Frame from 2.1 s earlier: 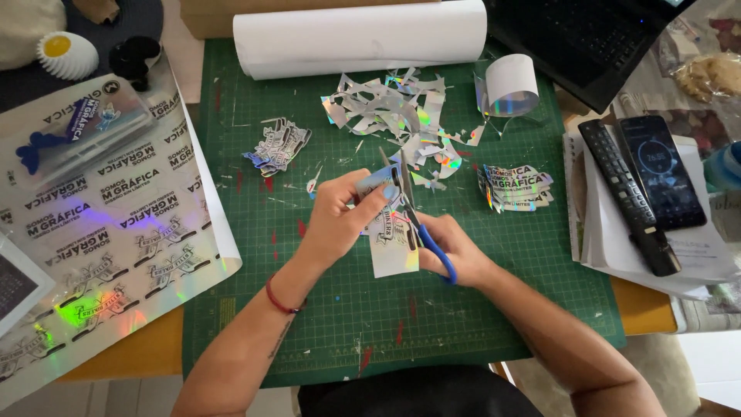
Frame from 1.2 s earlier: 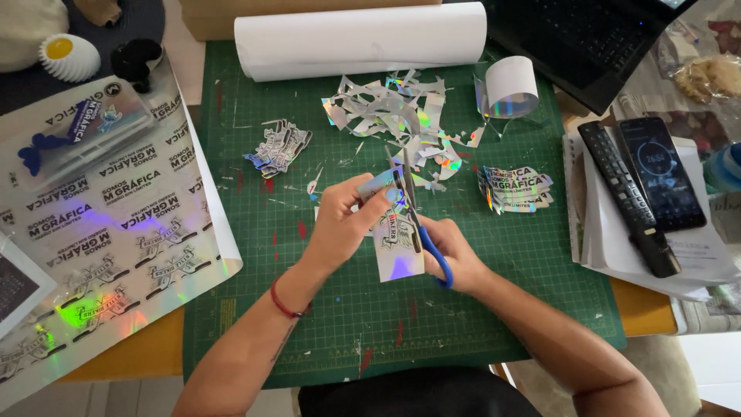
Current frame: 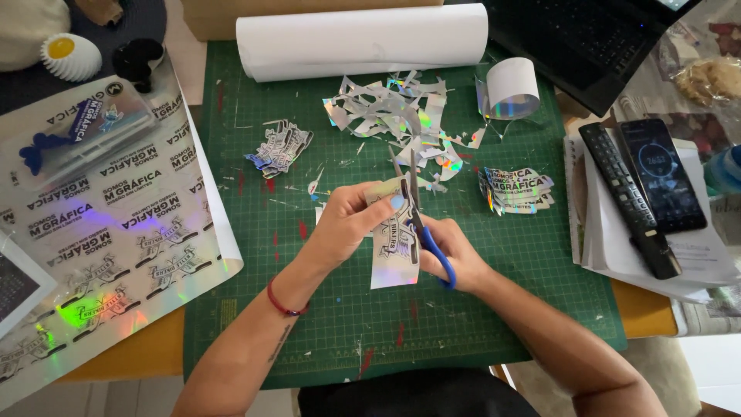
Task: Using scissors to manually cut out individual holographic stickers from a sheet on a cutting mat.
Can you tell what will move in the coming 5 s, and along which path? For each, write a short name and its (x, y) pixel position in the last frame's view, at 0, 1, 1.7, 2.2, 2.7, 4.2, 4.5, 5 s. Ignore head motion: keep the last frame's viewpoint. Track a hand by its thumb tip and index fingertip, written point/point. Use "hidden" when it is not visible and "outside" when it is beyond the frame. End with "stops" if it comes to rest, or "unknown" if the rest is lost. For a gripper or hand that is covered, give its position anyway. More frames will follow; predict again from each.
holographic sticker piece with script logo: (394, 235) (394, 235) (390, 240) (388, 240) (371, 235) (362, 198) (364, 196) (358, 192)
left hand: (398, 206)/(397, 219) (402, 204)/(401, 219) (403, 198)/(392, 225) (398, 198)/(389, 223) (389, 201)/(376, 225) (395, 189)/(399, 192) (396, 198)/(400, 202) (388, 193)/(394, 191)
right hand: (402, 252)/(416, 252) (399, 248)/(415, 257) (401, 250)/(413, 253) (400, 248)/(411, 257) (399, 250)/(402, 253) (395, 248)/(395, 242) (395, 246)/(391, 239) (397, 248)/(394, 244)

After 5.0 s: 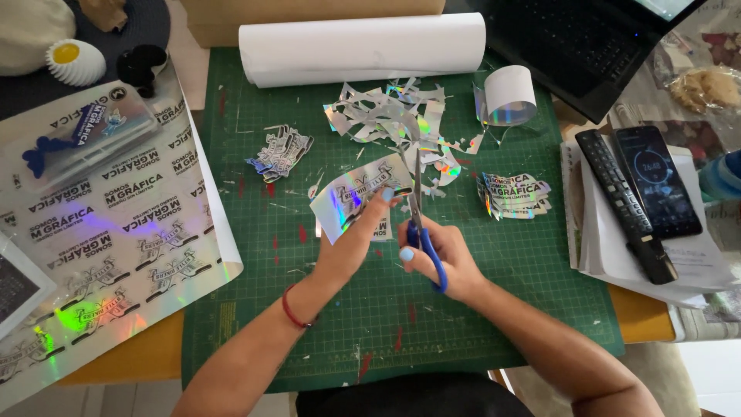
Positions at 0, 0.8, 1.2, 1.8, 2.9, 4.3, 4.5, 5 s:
holographic sticker piece with script logo: (360, 196) (354, 181) (354, 170) (360, 153) (377, 154) (402, 159) (401, 158) (381, 175)
left hand: (390, 197)/(395, 196) (384, 189)/(363, 242) (377, 186)/(378, 212) (382, 186)/(382, 197) (385, 187)/(383, 200) (393, 193)/(392, 203) (393, 192)/(391, 203) (397, 206)/(390, 219)
right hand: (398, 252)/(395, 247) (396, 252)/(397, 254) (395, 255)/(397, 257) (395, 260)/(396, 258) (395, 264)/(397, 258) (401, 271)/(394, 257) (399, 268)/(395, 257) (414, 265)/(391, 244)

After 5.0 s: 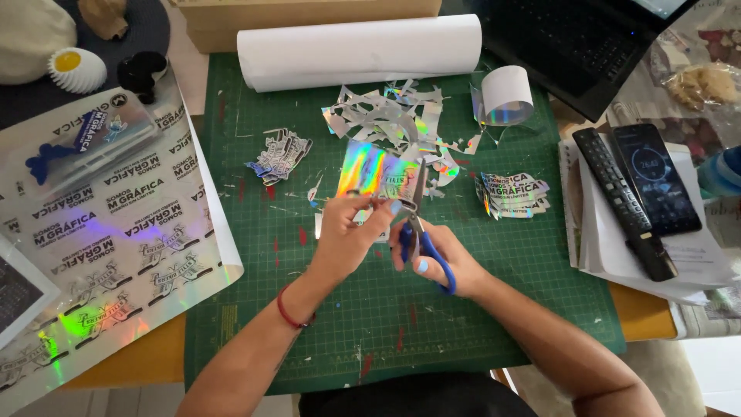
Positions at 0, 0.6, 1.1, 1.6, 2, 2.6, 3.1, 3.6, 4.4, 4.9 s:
holographic sticker piece with script logo: (377, 176) (373, 184) (370, 181) (369, 203) (367, 198) (358, 187) (356, 183) (375, 196) (365, 182) (366, 183)
left hand: (393, 207)/(387, 220) (406, 204)/(395, 218) (399, 200)/(373, 241) (408, 211)/(409, 200) (403, 213)/(393, 199) (388, 216)/(386, 203) (385, 206)/(378, 215) (398, 207)/(403, 202) (383, 206)/(375, 227) (391, 204)/(387, 208)
right hand: (411, 265)/(389, 245) (425, 270)/(392, 252) (425, 274)/(400, 258) (420, 266)/(396, 250) (415, 272)/(398, 256) (410, 271)/(405, 260) (407, 269)/(408, 260) (413, 272)/(393, 256) (411, 273)/(408, 264) (403, 270)/(402, 263)

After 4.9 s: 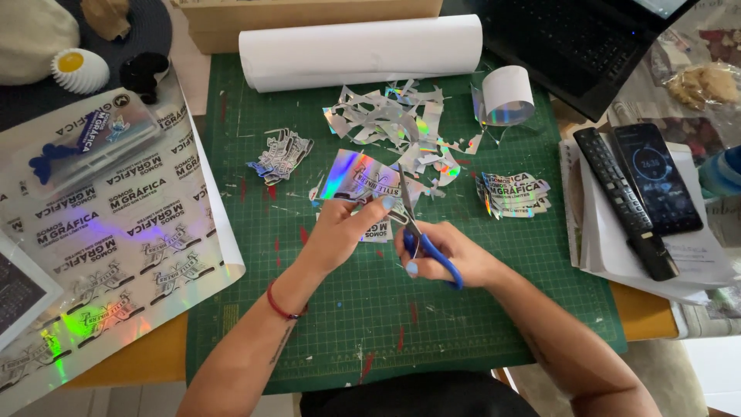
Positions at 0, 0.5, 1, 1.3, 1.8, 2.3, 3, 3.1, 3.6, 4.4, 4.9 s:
holographic sticker piece with script logo: (365, 182) (373, 193) (372, 193) (370, 191) (369, 199) (379, 211) (370, 205) (370, 206) (372, 207) (382, 237) (386, 243)
left hand: (390, 203)/(386, 207) (398, 207)/(400, 195) (398, 206)/(401, 196) (388, 217)/(389, 219) (389, 209)/(394, 210) (407, 202)/(405, 219) (397, 209)/(393, 217) (397, 207)/(394, 217) (401, 214)/(400, 219) (391, 211)/(396, 215) (390, 212)/(395, 219)
right hand: (402, 268)/(401, 261) (399, 263)/(392, 256) (401, 261)/(396, 256) (405, 262)/(404, 259) (410, 258)/(409, 256) (408, 256)/(399, 253) (410, 259)/(410, 255) (410, 260)/(411, 256) (412, 259)/(414, 257) (415, 262)/(420, 257) (407, 266)/(407, 268)

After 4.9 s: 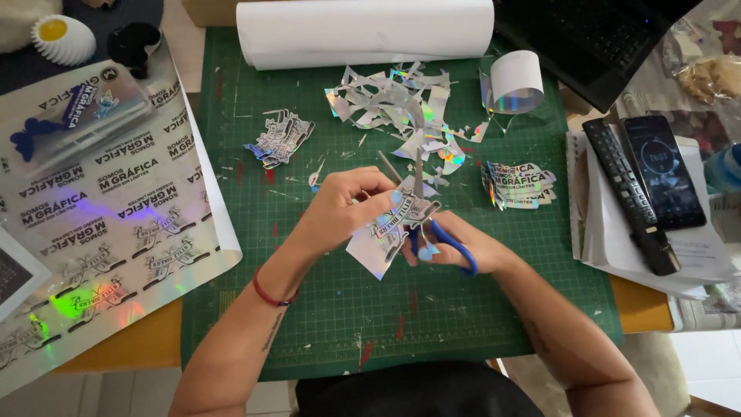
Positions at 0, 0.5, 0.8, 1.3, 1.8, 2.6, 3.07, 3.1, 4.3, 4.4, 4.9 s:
blue-handled scissors: (423, 226) (426, 222) (428, 221) (428, 220) (427, 218) (454, 194) (421, 204) (421, 204) (425, 209) (419, 210) (416, 214)
holographic sticker piece with script logo: (389, 231) (396, 231) (395, 229) (401, 229) (394, 228) (423, 182) (375, 182) stops
left hand: (394, 199)/(399, 206) (396, 199)/(397, 210) (395, 199)/(398, 210) (404, 198)/(406, 210) (398, 196)/(400, 208) (434, 251)/(437, 179) (402, 171)/(395, 205) (400, 173)/(392, 204) (384, 180)/(382, 194) (387, 179)/(386, 193) (390, 177)/(392, 183)
right hand: (411, 255)/(410, 257) (408, 255)/(419, 259) (406, 252)/(416, 257) (404, 248)/(417, 251) (404, 247)/(415, 249) (428, 212)/(432, 220) (401, 235)/(404, 232) (401, 235)/(403, 232) (404, 238)/(405, 239) (402, 243)/(404, 242) (399, 247)/(400, 244)

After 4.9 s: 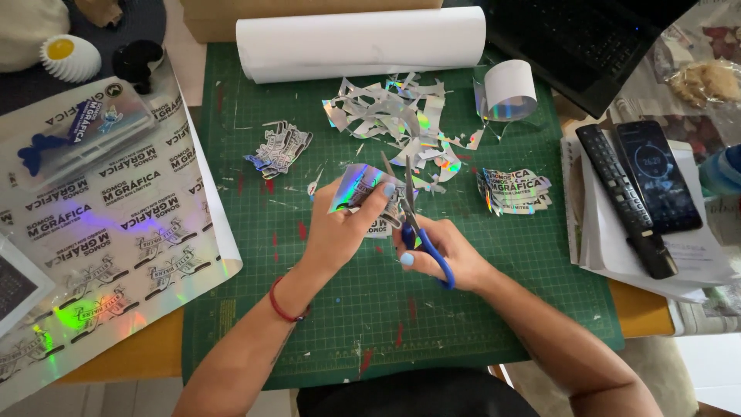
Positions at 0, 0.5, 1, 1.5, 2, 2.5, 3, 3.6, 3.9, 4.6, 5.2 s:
holographic sticker piece with script logo: (366, 192) (364, 190) (361, 189) (368, 199) (372, 204) (380, 215) (379, 215) (371, 200) (363, 186) (363, 170) (373, 168)
left hand: (387, 187)/(389, 193) (385, 190)/(382, 202) (385, 191)/(383, 197) (394, 192)/(388, 212) (402, 196)/(392, 224) (404, 198)/(400, 214) (403, 199)/(401, 211) (404, 194)/(393, 214) (390, 194)/(386, 205) (374, 194)/(379, 210) (383, 193)/(379, 209)

